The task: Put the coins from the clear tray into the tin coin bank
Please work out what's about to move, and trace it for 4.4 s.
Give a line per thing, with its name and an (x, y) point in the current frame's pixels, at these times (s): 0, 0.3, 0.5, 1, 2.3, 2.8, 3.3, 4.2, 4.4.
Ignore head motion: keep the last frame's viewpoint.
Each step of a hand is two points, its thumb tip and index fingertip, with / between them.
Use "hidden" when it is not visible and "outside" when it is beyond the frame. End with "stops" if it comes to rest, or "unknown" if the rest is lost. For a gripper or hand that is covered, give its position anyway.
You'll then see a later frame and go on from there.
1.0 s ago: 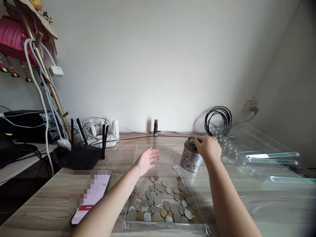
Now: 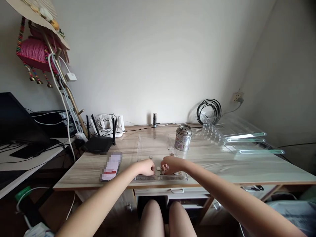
handful of coins: hidden hidden hidden hidden hidden (149, 168) (149, 170) (151, 145) (150, 140)
left hand: (154, 173)/(152, 175) (148, 175)/(149, 174) (147, 174)/(148, 171) (149, 174)/(148, 172) (152, 173)/(152, 176) (146, 176)/(150, 172) (149, 176)/(151, 175) (155, 138)/(155, 140) (154, 137)/(153, 138)
right hand: (167, 174)/(164, 172) (174, 173)/(168, 170) (178, 174)/(171, 170) (178, 179)/(176, 175) (161, 179)/(159, 173) (154, 181)/(150, 171) (155, 180)/(152, 173) (151, 140)/(152, 140) (150, 136)/(150, 137)

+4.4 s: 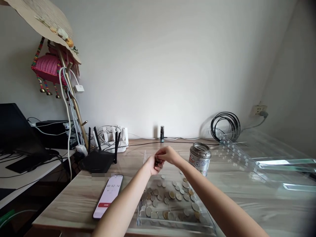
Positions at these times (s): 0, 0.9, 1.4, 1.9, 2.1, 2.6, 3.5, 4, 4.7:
handful of coins: (157, 162) (160, 166) (158, 166) (160, 168) (160, 168) (159, 167) (158, 166) (160, 168) (160, 168)
silver coin: hidden hidden (161, 163) (199, 147) hidden hidden hidden hidden hidden
silver coin: hidden hidden hidden hidden hidden hidden (160, 165) (186, 144) hidden
left hand: (161, 158)/(161, 159) (162, 161)/(165, 165) (160, 158)/(162, 162) (163, 163)/(167, 165) (165, 160)/(169, 166) (162, 160)/(163, 165) (159, 160)/(162, 161) (162, 163)/(166, 165) (163, 160)/(169, 166)
right hand: (157, 157)/(157, 157) (201, 146)/(201, 145) (164, 165)/(162, 165) (202, 145)/(201, 146) (193, 143)/(192, 140) (181, 148)/(178, 145) (162, 170)/(161, 170) (188, 145)/(186, 146) (182, 151)/(180, 150)

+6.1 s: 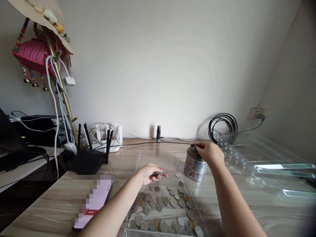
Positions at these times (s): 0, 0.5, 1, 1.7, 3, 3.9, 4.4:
handful of coins: (156, 174) (152, 168) (153, 169) (153, 169) (154, 170) (150, 167) (150, 167)
silver coin: hidden (156, 166) (195, 143) hidden hidden hidden hidden
left hand: (161, 171)/(163, 170) (157, 161)/(160, 162) (157, 166)/(160, 164) (156, 166)/(160, 165) (157, 165)/(160, 166) (152, 164)/(153, 161) (149, 158)/(154, 160)
right hand: (197, 146)/(197, 145) (164, 160)/(163, 161) (194, 145)/(192, 142) (194, 145)/(193, 145) (197, 145)/(196, 144) (199, 147)/(198, 147) (158, 166)/(155, 166)

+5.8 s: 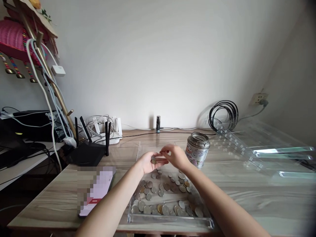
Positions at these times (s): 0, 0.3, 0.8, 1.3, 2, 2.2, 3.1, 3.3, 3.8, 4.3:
silver coin: (160, 153) (197, 136) hidden hidden hidden hidden hidden hidden hidden hidden
gold coin: hidden hidden (157, 157) (155, 159) (200, 136) (200, 135) hidden hidden hidden hidden
silver coin: hidden hidden hidden hidden hidden hidden (153, 157) (153, 157) (153, 157) (199, 135)
left hand: (158, 154)/(161, 154) (157, 159)/(160, 153) (156, 149)/(161, 152) (154, 149)/(159, 154) (154, 149)/(161, 152) (153, 148)/(161, 152) (155, 149)/(162, 152) (155, 149)/(162, 152) (149, 142)/(161, 145) (151, 144)/(159, 148)
right hand: (165, 151)/(162, 151) (199, 134)/(197, 134) (190, 136)/(188, 134) (161, 161)/(159, 163) (202, 135)/(202, 137) (200, 134)/(200, 135) (200, 134)/(199, 133) (200, 135)/(199, 135) (155, 160)/(154, 158) (200, 135)/(201, 135)

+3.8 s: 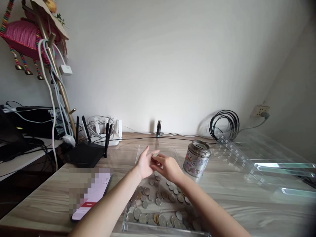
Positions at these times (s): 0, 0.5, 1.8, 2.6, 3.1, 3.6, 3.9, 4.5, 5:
handful of coins: hidden hidden hidden hidden (146, 217) (151, 196) (147, 189) (140, 186) (129, 184)
silver coin: (152, 163) (200, 143) hidden hidden hidden hidden hidden hidden hidden
left hand: (150, 147)/(161, 150) (151, 149)/(159, 153) (138, 226)/(144, 218) (144, 233)/(147, 226) (147, 228)/(146, 221) (157, 190)/(156, 190) (150, 174)/(150, 181) (143, 177)/(145, 176) (132, 173)/(131, 177)
right hand: (154, 166)/(153, 163) (201, 143)/(202, 144) (175, 224)/(165, 224) (198, 229)/(190, 227) (194, 230)/(185, 226) (165, 187)/(165, 185) (155, 186)/(155, 182) (157, 190)/(158, 182) (135, 219)/(134, 208)

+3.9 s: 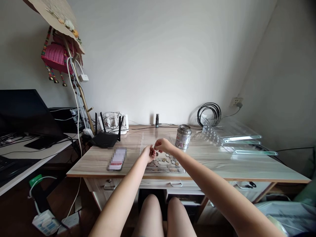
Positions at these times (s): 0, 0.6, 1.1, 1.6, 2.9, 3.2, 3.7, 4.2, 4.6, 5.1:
handful of coins: (152, 153) (147, 151) (141, 149) (141, 149) (155, 142) (154, 138) (155, 139) (155, 140) (156, 141) (159, 143)
silver coin: hidden hidden hidden hidden hidden hidden hidden (159, 136) (166, 129) (185, 126)
left hand: (153, 146)/(153, 149) (149, 147)/(150, 145) (142, 144)/(142, 145) (142, 144)/(142, 144) (155, 138)/(158, 138) (157, 134)/(158, 136) (158, 133)/(157, 139) (159, 134)/(158, 139) (160, 135)/(158, 140) (162, 140)/(161, 143)
right hand: (156, 149)/(156, 148) (158, 155)/(158, 152) (146, 167)/(144, 164) (146, 170)/(143, 166) (157, 136)/(158, 139) (179, 121)/(178, 123) (184, 123)/(183, 121) (163, 131)/(162, 134) (168, 129)/(167, 129) (186, 126)/(186, 126)

